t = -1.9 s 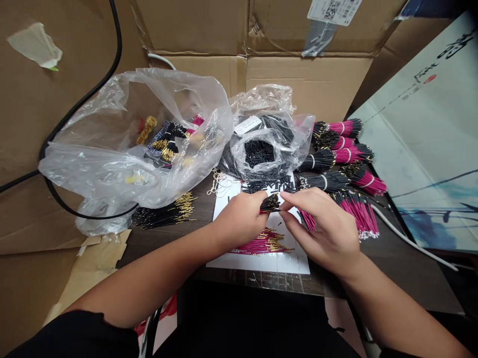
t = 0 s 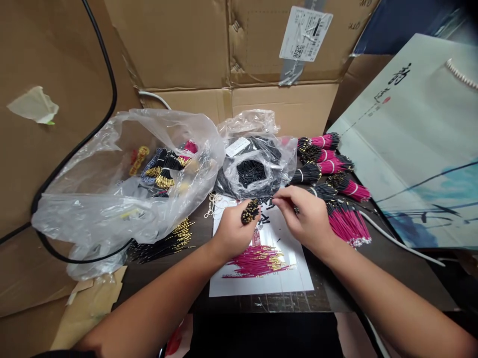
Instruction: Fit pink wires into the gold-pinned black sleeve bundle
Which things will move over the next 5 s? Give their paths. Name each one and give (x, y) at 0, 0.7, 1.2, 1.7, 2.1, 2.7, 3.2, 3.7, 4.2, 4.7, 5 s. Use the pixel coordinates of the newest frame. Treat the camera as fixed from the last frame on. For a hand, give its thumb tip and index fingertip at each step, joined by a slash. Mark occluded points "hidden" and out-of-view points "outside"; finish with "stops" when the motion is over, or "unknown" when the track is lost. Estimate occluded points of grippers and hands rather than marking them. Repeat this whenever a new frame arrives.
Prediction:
bundle of pink wires with black sleeves and gold pins: (250, 212) (264, 227) (265, 224) (265, 225) (265, 226) (252, 209) (250, 221) (260, 219) (260, 217) (264, 224) (265, 225)
left hand: (260, 211)/(258, 220) (269, 233)/(264, 237) (264, 228)/(262, 229) (264, 228)/(261, 230) (265, 229)/(261, 231) (259, 212)/(258, 219) (271, 219)/(266, 232) (269, 224)/(268, 227) (276, 218)/(270, 224) (262, 229)/(265, 222) (261, 228)/(264, 222)
right hand: (278, 201)/(274, 199) (282, 244)/(281, 244) (280, 239)/(273, 237) (280, 239)/(277, 234) (277, 240)/(274, 234) (278, 207)/(271, 197) (272, 206)/(272, 209) (279, 206)/(275, 210) (277, 210)/(274, 212) (289, 229)/(284, 228) (287, 236)/(280, 237)

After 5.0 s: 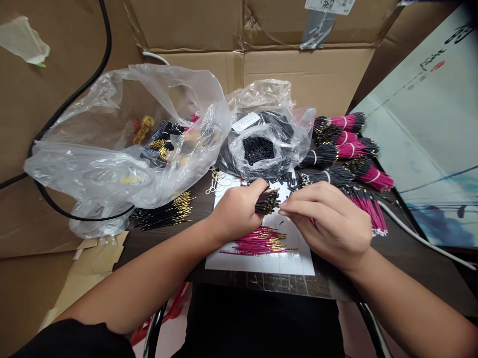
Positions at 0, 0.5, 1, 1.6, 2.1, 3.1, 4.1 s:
bundle of pink wires with black sleeves and gold pins: (267, 203) (266, 202) (268, 203) (263, 197) (262, 190) (268, 201) (269, 199)
left hand: (262, 206)/(265, 200) (259, 205)/(264, 200) (260, 207)/(262, 205) (281, 202)/(269, 208) (279, 193)/(272, 203) (274, 206)/(266, 210) (285, 210)/(275, 218)
right hand: (289, 212)/(281, 209) (291, 211)/(277, 208) (284, 212)/(278, 203) (278, 208)/(281, 196) (281, 203)/(282, 199) (285, 208)/(282, 201) (281, 211)/(283, 181)

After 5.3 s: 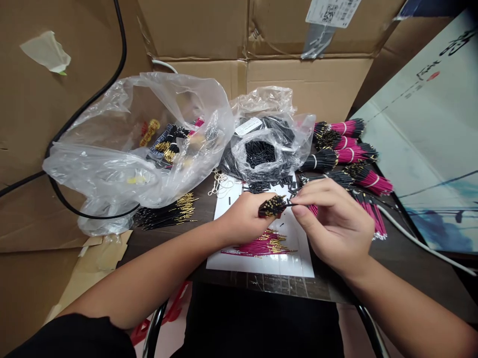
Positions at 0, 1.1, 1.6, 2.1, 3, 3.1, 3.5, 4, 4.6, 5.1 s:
bundle of pink wires with black sleeves and gold pins: (272, 207) (271, 207) (264, 197) (258, 198) (262, 199) (263, 200) (263, 200) (266, 202) stops
left hand: (280, 212)/(276, 218) (270, 214)/(269, 218) (283, 208)/(272, 215) (285, 202)/(269, 213) (287, 203)/(276, 219) (289, 209)/(276, 221) (285, 203)/(275, 218) (267, 206)/(262, 212) stops
right hand: (296, 209)/(294, 203) (285, 217)/(283, 210) (267, 231)/(273, 201) (261, 227)/(256, 222) (285, 204)/(278, 194) (285, 205)/(279, 198) (292, 200)/(290, 197) (286, 212)/(283, 208) (283, 211)/(280, 205) (282, 212)/(276, 209)

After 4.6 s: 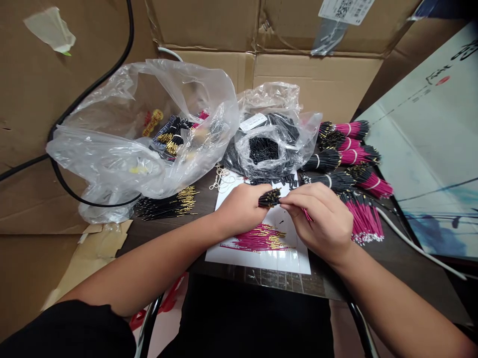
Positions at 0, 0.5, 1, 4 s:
bundle of pink wires with black sleeves and gold pins: (269, 199) (269, 200) (270, 199) (251, 179)
left hand: (266, 203)/(265, 207) (265, 204)/(265, 207) (266, 206)/(266, 210) (270, 177)/(254, 194)
right hand: (284, 208)/(282, 202) (284, 209)/(279, 205) (284, 213)/(277, 203) (297, 182)/(288, 173)

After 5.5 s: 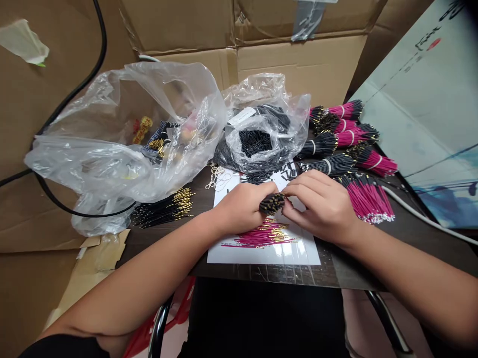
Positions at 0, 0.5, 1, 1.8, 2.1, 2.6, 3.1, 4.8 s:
bundle of pink wires with black sleeves and gold pins: (271, 204) (263, 192) (271, 196) (283, 211) (283, 211) (283, 211) (284, 216) (271, 195)
left hand: (267, 207)/(273, 205) (289, 195)/(278, 209) (294, 204)/(284, 221) (307, 226)/(284, 238) (305, 227)/(278, 238) (307, 229)/(276, 236) (308, 236)/(289, 244) (289, 202)/(276, 217)
right hand: (286, 201)/(281, 198) (293, 203)/(284, 194) (308, 186)/(304, 184) (299, 203)/(295, 201) (297, 203)/(294, 203) (296, 204)/(294, 201) (298, 205)/(291, 208) (287, 255)/(290, 164)

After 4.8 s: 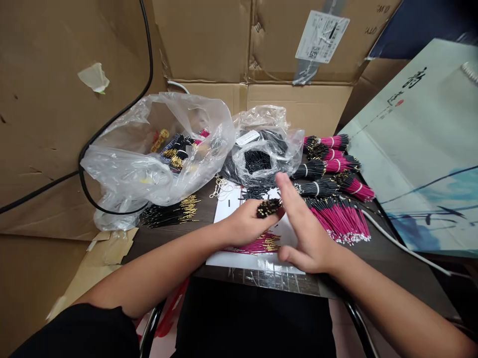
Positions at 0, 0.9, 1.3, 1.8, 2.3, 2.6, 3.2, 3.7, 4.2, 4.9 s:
left hand: (282, 216)/(271, 227) (286, 209)/(304, 217) (290, 218)/(294, 204) (277, 210)/(275, 190) (273, 204)/(278, 187) (274, 208)/(278, 190) (268, 203)/(272, 190) (270, 205)/(272, 191) (270, 201)/(273, 192) (268, 204)/(272, 198)
right hand: (277, 256)/(284, 188) (267, 232)/(252, 218) (270, 228)/(263, 205) (271, 224)/(269, 232) (273, 220)/(273, 229) (275, 221)/(273, 227) (271, 220)/(272, 227) (272, 223)/(271, 226) (269, 224)/(272, 231) (286, 223)/(281, 229)

